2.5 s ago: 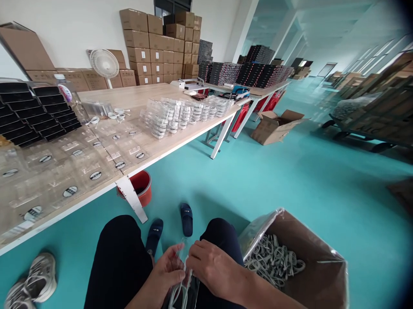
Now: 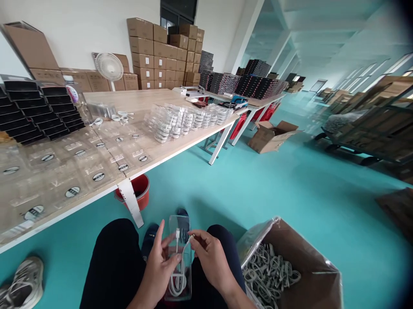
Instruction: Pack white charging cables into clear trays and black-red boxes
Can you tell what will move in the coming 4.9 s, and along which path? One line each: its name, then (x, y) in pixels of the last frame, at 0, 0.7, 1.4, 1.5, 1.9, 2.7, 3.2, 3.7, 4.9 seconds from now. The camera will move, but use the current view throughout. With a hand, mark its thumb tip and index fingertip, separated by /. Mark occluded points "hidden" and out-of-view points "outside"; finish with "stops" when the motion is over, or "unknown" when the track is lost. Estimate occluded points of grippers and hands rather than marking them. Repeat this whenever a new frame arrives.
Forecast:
coiled white charging cable: (178, 270) (179, 274) (175, 277) (176, 275) (172, 268) (163, 263) (165, 260) (169, 253) (172, 261)
clear plastic tray: (179, 259) (180, 263) (177, 265) (177, 263) (172, 260) (163, 256) (164, 252) (166, 247) (170, 255)
left hand: (179, 250)/(165, 222) (183, 261)/(187, 239) (180, 263)/(184, 242) (179, 259)/(182, 240) (177, 252)/(177, 236) (164, 231)/(164, 228) (165, 228)/(164, 228) (169, 233)/(169, 234) (169, 234)/(169, 230)
right hand: (190, 236)/(188, 236) (187, 238)/(181, 234) (183, 238)/(180, 236) (182, 240)/(178, 234) (178, 239)/(179, 221) (166, 274)/(167, 246) (169, 266)/(173, 243) (169, 259)/(174, 228) (175, 273)/(168, 245)

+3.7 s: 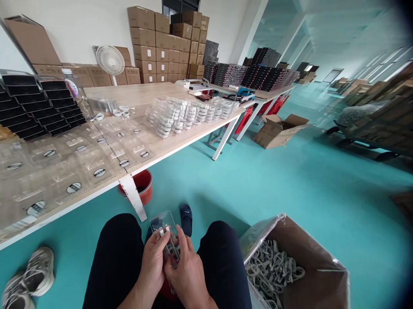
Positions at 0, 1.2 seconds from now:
coiled white charging cable: (170, 249) (173, 259)
clear plastic tray: (168, 243) (171, 252)
right hand: (171, 255)/(176, 224) (176, 272)/(170, 241)

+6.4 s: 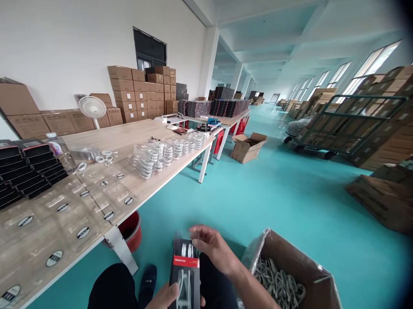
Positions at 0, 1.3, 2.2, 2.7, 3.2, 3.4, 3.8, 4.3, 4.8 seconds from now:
coiled white charging cable: (185, 279) (189, 305) (181, 299) (179, 296) (178, 300) (179, 300) (181, 302) (175, 305) (180, 263)
black and red retail box: hidden (190, 291) (181, 302) (179, 301) (179, 304) (180, 303) (181, 300) (176, 302) (177, 282)
right hand: (193, 237)/(191, 232) (193, 261)/(194, 264) (186, 261)/(183, 267) (188, 263)/(187, 257) (187, 263)/(187, 264) (185, 264)/(185, 262) (185, 259)/(186, 263) (184, 275)/(181, 271) (183, 255)/(186, 237)

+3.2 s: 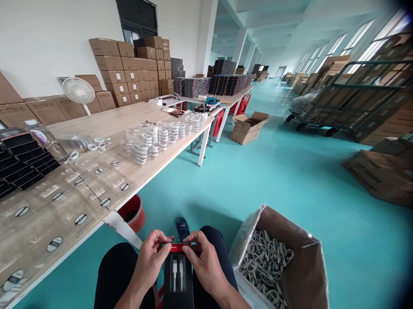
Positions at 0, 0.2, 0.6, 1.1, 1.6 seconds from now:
coiled white charging cable: (177, 275) (178, 275) (180, 276) (174, 279) (178, 243)
black and red retail box: (178, 278) (179, 277) (180, 275) (176, 277) (176, 260)
left hand: (172, 239)/(168, 242) (174, 239)/(175, 241) (174, 237)/(177, 239) (168, 250)/(171, 247) (179, 247)/(177, 235)
right hand: (185, 242)/(186, 243) (184, 243)/(183, 241) (183, 238)/(184, 242) (182, 254)/(180, 250) (181, 236)/(184, 219)

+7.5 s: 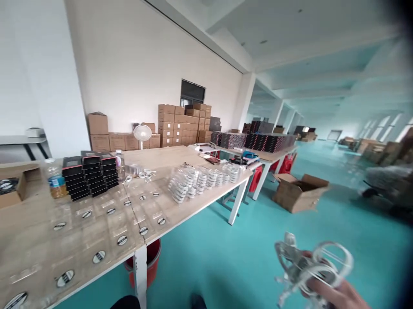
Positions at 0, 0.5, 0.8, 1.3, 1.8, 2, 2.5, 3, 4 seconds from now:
bunch of white cables: hidden (180, 194) (110, 203) outside outside stops
coiled white charging cable: hidden hidden hidden hidden outside outside (106, 220) (174, 307) outside

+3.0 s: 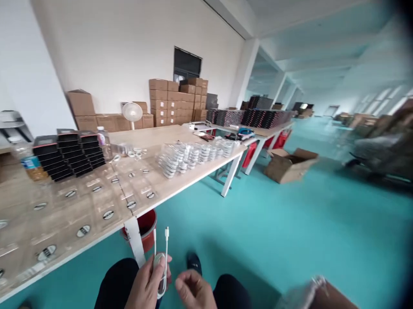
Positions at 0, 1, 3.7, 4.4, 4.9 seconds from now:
coiled white charging cable: (161, 266) (157, 270) (203, 268) (185, 284) (164, 302)
clear plastic tray: (147, 190) (147, 190) (176, 244) (169, 306) outside
left hand: (165, 257)/(172, 263) (153, 278)/(153, 302) (178, 272)/(188, 284) (154, 271)/(139, 259) unknown
right hand: (181, 278)/(179, 282) (183, 261)/(179, 274) (197, 255)/(197, 257) (183, 284)/(186, 295) (166, 298)/outside

